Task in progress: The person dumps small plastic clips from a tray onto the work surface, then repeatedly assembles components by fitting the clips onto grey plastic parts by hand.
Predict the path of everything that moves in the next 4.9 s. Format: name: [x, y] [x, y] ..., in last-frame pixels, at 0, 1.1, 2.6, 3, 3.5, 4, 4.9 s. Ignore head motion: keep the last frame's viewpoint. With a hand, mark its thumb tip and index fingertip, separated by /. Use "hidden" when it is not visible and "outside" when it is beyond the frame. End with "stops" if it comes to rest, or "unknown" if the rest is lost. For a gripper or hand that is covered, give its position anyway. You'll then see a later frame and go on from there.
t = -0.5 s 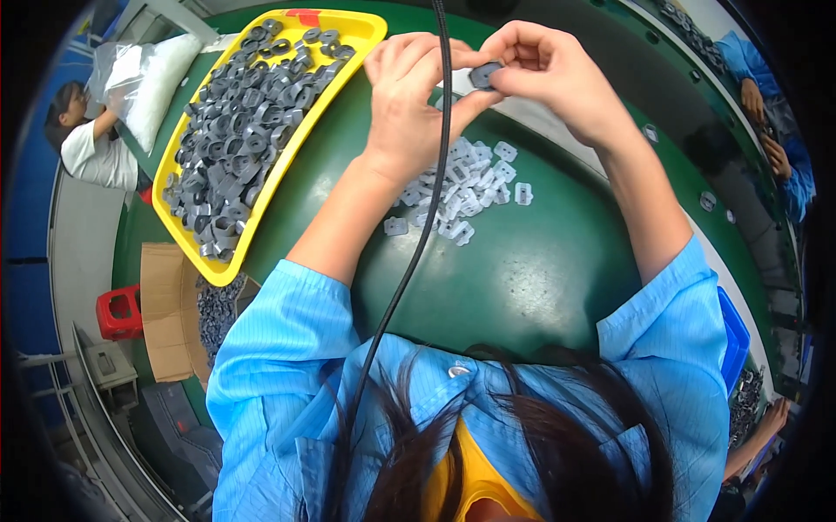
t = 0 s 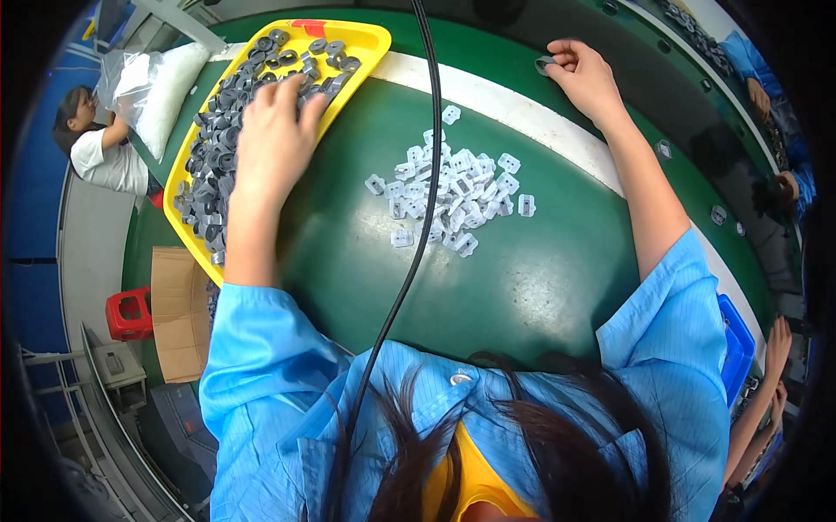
grey plastic part: [545, 64] [621, 115] stops
handful of grey plastic parts: [303, 86] [391, 93] [428, 96] [426, 106] [428, 100] [429, 102] [427, 92]
grey plastic part: hidden hidden [454, 81] [463, 90] [455, 83] [457, 85] [492, 75]
small white plastic clip: [451, 115] [447, 110] hidden hidden [462, 81] hidden hidden
left hand: [321, 97]/[293, 70] [403, 49]/[415, 39] [479, 103]/[445, 68] [474, 118]/[455, 79] [465, 102]/[454, 62] [470, 98]/[458, 64] [467, 98]/[464, 71]
right hand: [543, 66]/[548, 50] [457, 121]/[447, 103] [461, 78]/[470, 71] [468, 88]/[474, 82] [466, 82]/[468, 77] [466, 82]/[472, 77] [490, 69]/[479, 56]

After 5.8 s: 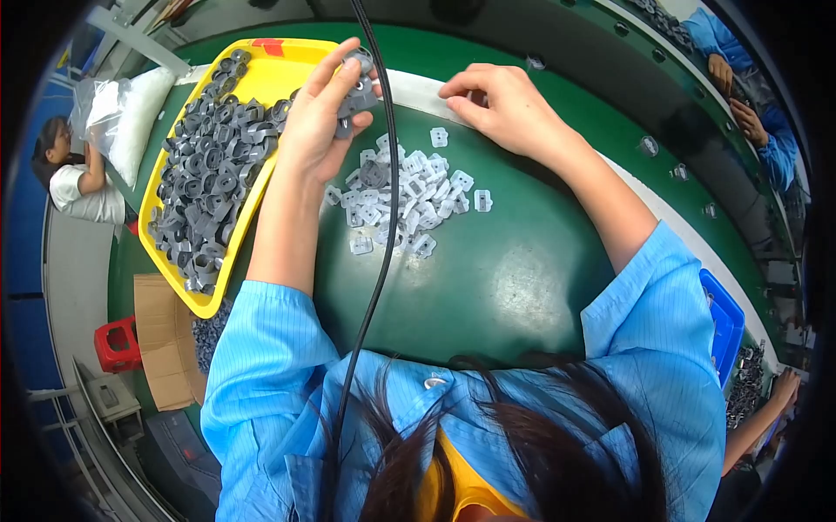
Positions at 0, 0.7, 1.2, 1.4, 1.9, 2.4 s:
handful of grey plastic parts: [353, 102] [387, 102] [380, 105] [389, 102] [400, 104] [397, 114]
grey plastic part: [359, 60] [412, 79] [407, 86] [416, 84] [431, 98] [439, 106]
small white plastic clip: [439, 137] [418, 78] hidden hidden hidden hidden
left hand: [356, 60]/[363, 46] [429, 101]/[400, 66] [421, 100]/[399, 71] [425, 101]/[402, 74] [442, 112]/[424, 80] [440, 126]/[437, 86]
right hand: [454, 111]/[445, 102] [420, 70]/[422, 70] [417, 87]/[423, 89] [423, 86]/[432, 81] [435, 88]/[427, 86] [447, 108]/[433, 90]

